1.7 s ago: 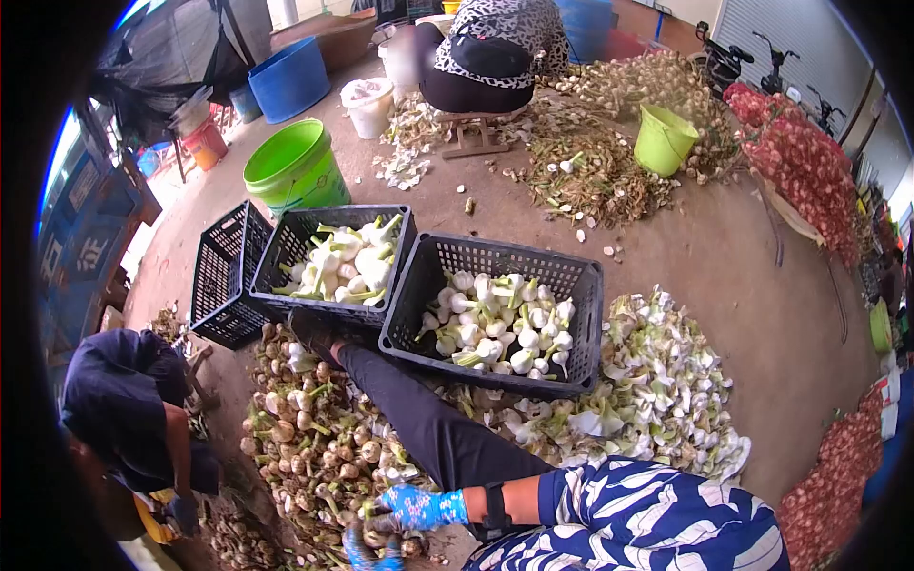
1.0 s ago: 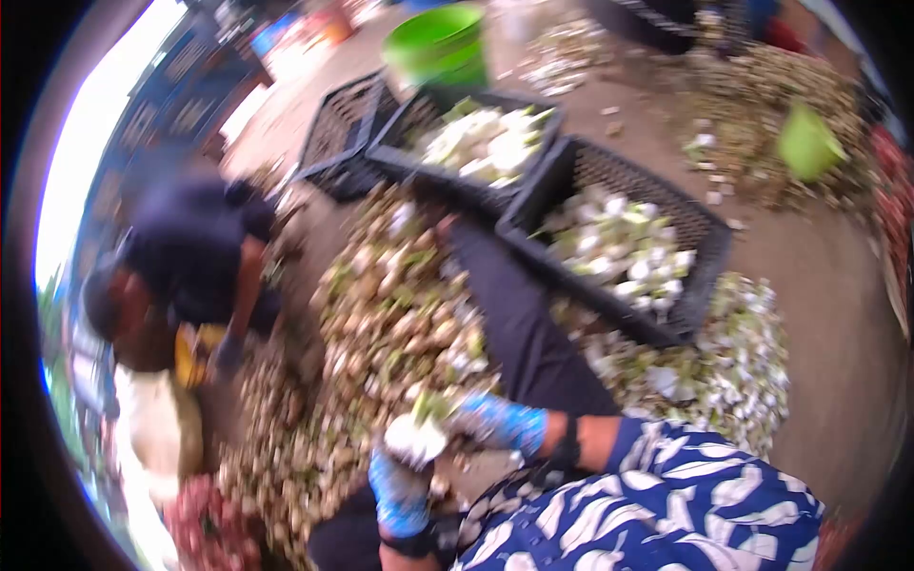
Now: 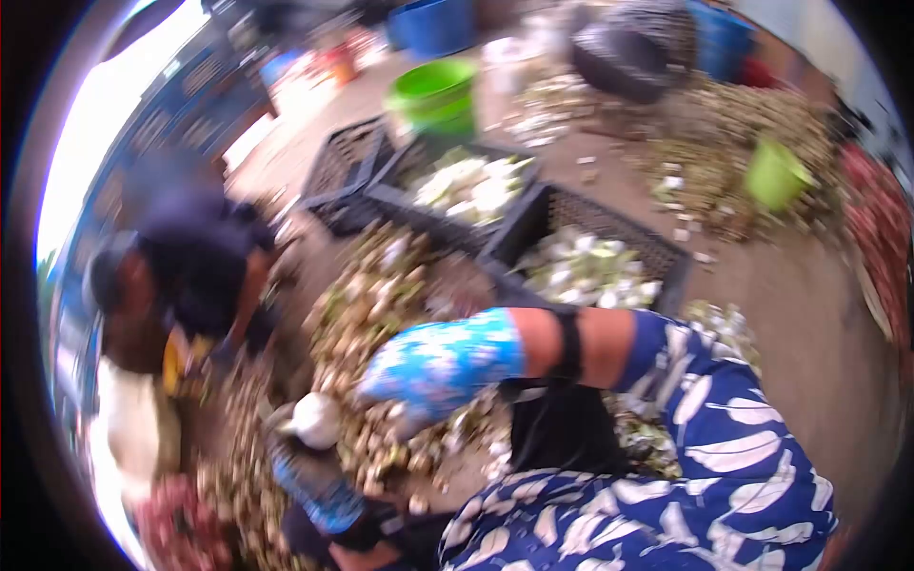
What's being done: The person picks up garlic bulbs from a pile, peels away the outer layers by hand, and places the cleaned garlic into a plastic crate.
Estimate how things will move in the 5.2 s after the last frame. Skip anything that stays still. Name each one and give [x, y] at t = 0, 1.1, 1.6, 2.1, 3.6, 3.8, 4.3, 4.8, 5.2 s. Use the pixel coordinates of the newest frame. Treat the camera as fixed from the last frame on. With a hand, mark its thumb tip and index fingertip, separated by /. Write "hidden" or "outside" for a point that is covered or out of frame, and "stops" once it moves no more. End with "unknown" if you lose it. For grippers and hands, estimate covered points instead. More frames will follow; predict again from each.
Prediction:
garlic bulb: [316, 420] [550, 250] [569, 299] [569, 299] hidden hidden hidden hidden hidden
large garlic bulb: hidden hidden hidden hidden [464, 319] [468, 325] [306, 345] [405, 446] [405, 448]
left hand: [276, 425]/[286, 406] [559, 225]/[555, 219] [554, 265]/[549, 245] [546, 268]/[540, 255] [375, 405]/[383, 401] [360, 417]/[371, 414] [301, 404]/[324, 377] [417, 453]/[380, 430] [421, 461]/[377, 433]
right hand: [413, 416]/[391, 392] [704, 204]/[713, 207] [667, 181]/[666, 173] [671, 200]/[672, 192] [466, 321]/[463, 319] [463, 323]/[467, 326] [337, 357]/[297, 331] [396, 437]/[395, 423] [426, 431]/[420, 435]

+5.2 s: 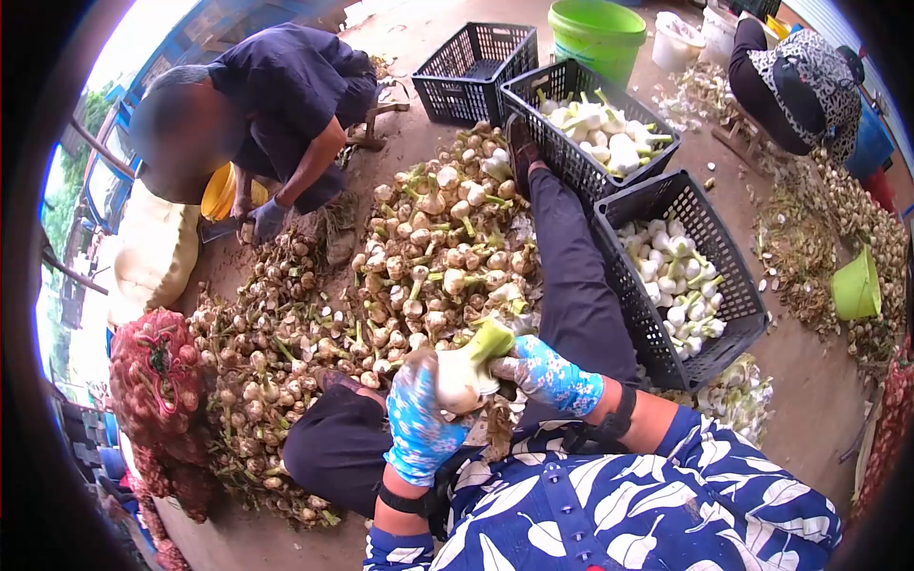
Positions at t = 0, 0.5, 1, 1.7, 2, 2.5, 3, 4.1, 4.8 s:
large garlic bulb: [458, 378] [466, 369] [361, 320] [461, 328] [421, 328] [451, 330] [460, 318] [434, 330] [475, 346]
left hand: [468, 398]/[439, 353] [458, 330]/[457, 329] [345, 335]/[340, 320] [430, 364]/[428, 356] [373, 355]/[376, 311] [425, 313]/[433, 317] [455, 311]/[442, 304] [397, 306]/[433, 297] [462, 341]/[473, 331]
right hand: [488, 368]/[476, 368] [485, 362]/[468, 344] [526, 368]/[508, 353] [478, 311]/[470, 298] [507, 327]/[489, 303] [467, 326]/[465, 308] [482, 327]/[485, 318] [467, 322]/[465, 315] [498, 337]/[503, 348]

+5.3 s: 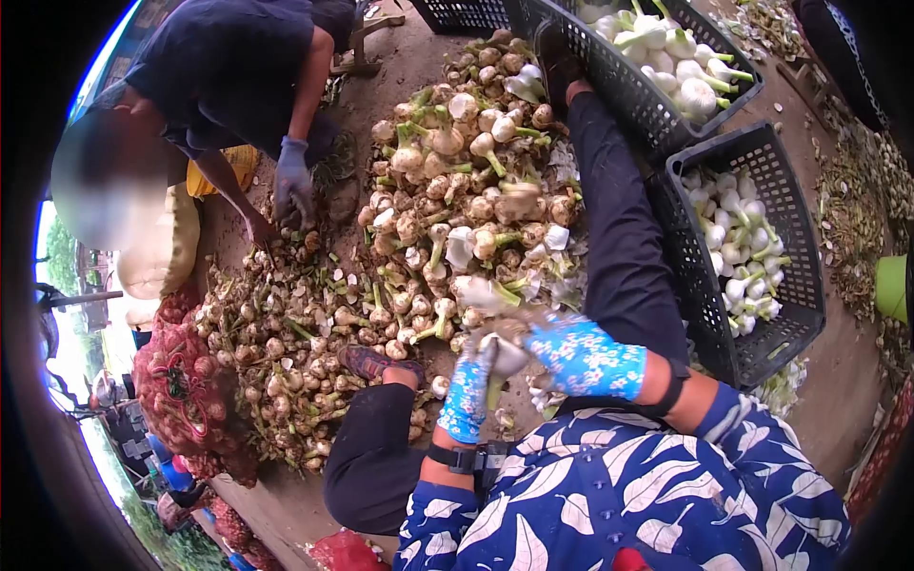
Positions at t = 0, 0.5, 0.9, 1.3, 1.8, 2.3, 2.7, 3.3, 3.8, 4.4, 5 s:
large garlic bulb: [503, 355] [631, 5] hidden hidden hidden hidden hidden hidden hidden hidden hidden
garlic bulb: hidden hidden [510, 304] [521, 357] [507, 340] [431, 308] [515, 302] [534, 342] [478, 220] hidden hidden
garlic bulb: hidden hidden hidden hidden hidden hidden hidden hidden hidden [528, 244] [515, 377]
left hand: [493, 341]/[493, 327] [492, 258]/[488, 224] [534, 323]/[501, 280] [529, 370]/[503, 325] [520, 340]/[519, 340] [391, 323]/[409, 300] [502, 337]/[513, 321] [503, 374]/[501, 365] [434, 262]/[429, 225] [509, 300]/[477, 261] [536, 389]/[503, 349]
right hand: [545, 375]/[517, 332] [678, 122]/[674, 99] [526, 277]/[527, 283] [546, 336]/[537, 342] [545, 345]/[542, 332] [601, 391]/[576, 371] [543, 312]/[547, 293] [573, 292]/[576, 284] [576, 366]/[559, 350] [551, 247]/[545, 235] [537, 363]/[527, 356]

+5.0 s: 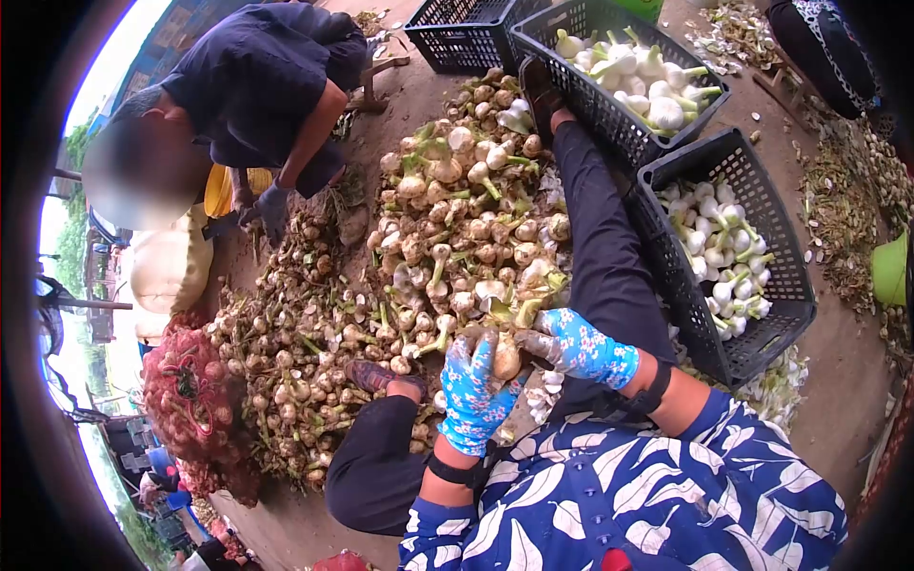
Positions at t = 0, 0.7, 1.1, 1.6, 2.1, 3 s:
garlic bulb: [501, 357] [490, 358] [495, 345] [379, 336] [453, 354] [480, 322]
left hand: [521, 371]/[488, 327] [490, 365]/[486, 330] [463, 346]/[460, 332] [360, 341]/[381, 324] [413, 335]/[433, 328] [456, 317]/[472, 309]
right hand: [520, 342]/[512, 340] [525, 358]/[508, 342] [523, 374]/[509, 355] [585, 410]/[572, 408] [526, 367]/[515, 357] [528, 327]/[499, 303]

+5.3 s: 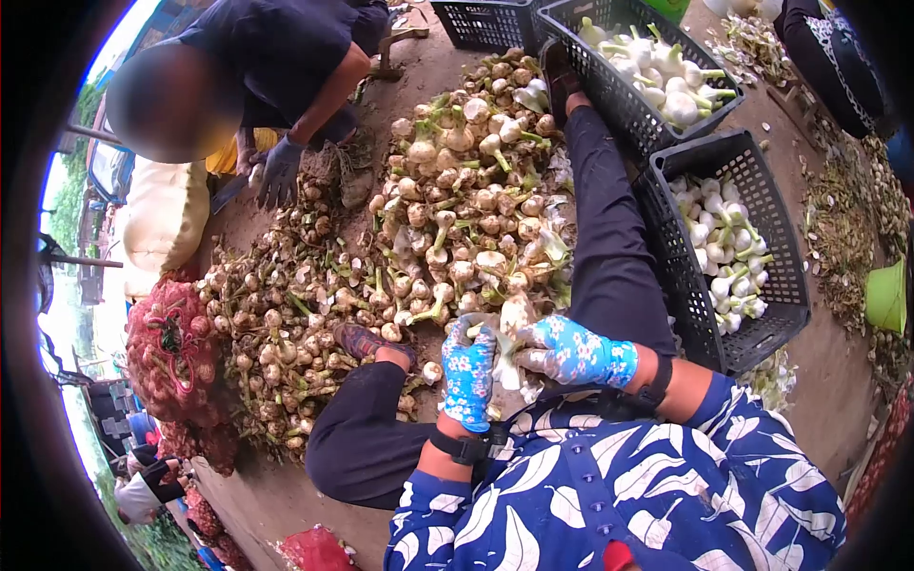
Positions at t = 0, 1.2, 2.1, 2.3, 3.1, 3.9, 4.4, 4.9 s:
garlic bulb: [493, 340] [499, 345] [509, 301] [484, 285] hidden hidden hidden hidden
garlic bulb: hidden hidden hidden hidden [495, 228] [502, 348] [497, 335] [463, 321]
left hand: [488, 325]/[487, 323] [506, 368]/[506, 358] [481, 312]/[478, 300] [457, 303]/[453, 292] [500, 238]/[500, 220] [518, 368]/[493, 322] [511, 326]/[507, 325] [456, 324]/[448, 319]
right hand: [524, 367]/[513, 356] [523, 344]/[528, 334] [528, 328]/[504, 269] [531, 339]/[509, 305] [570, 218]/[565, 195] [528, 330]/[522, 333] [537, 345]/[536, 358] [530, 342]/[540, 318]

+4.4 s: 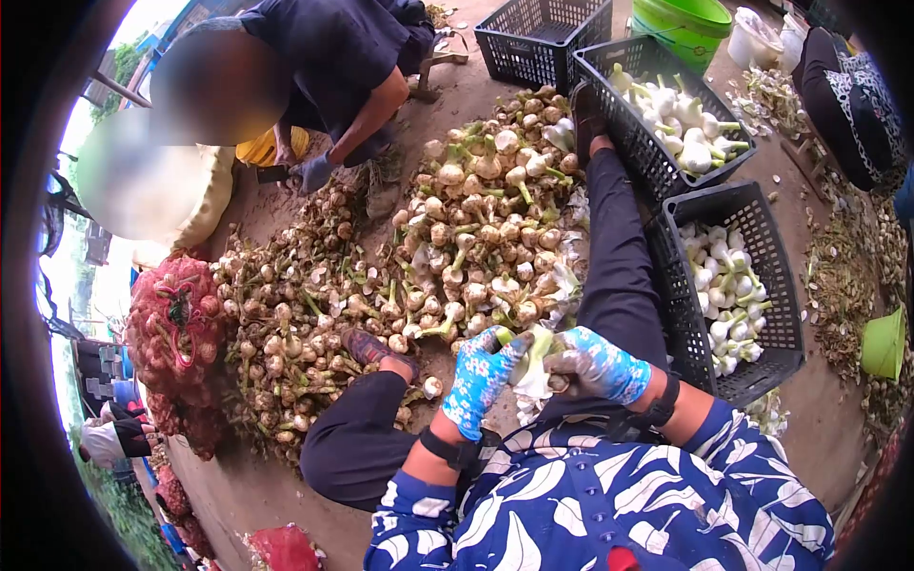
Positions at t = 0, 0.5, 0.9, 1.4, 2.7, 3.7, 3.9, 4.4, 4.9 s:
garlic bulb: [511, 347] [482, 331] [501, 339] [468, 348] hidden hidden hidden hidden hidden
garlic bulb: hidden hidden hidden hidden [508, 313] [472, 324] [499, 373] [516, 396] [522, 369]
left hand: [525, 341]/[520, 340] [475, 333]/[468, 327] [507, 354]/[509, 340] [425, 340]/[439, 325] [512, 318]/[511, 309] [469, 318]/[469, 302] [510, 387]/[489, 336] [524, 414]/[516, 369] [491, 356]/[519, 340]
right hand: [548, 359]/[545, 371] [541, 357]/[551, 337] [524, 342]/[534, 336] [555, 338]/[553, 312] [600, 288]/[587, 272] [546, 326]/[540, 305] [517, 363]/[513, 355] [542, 394]/[528, 383] [550, 361]/[535, 359]

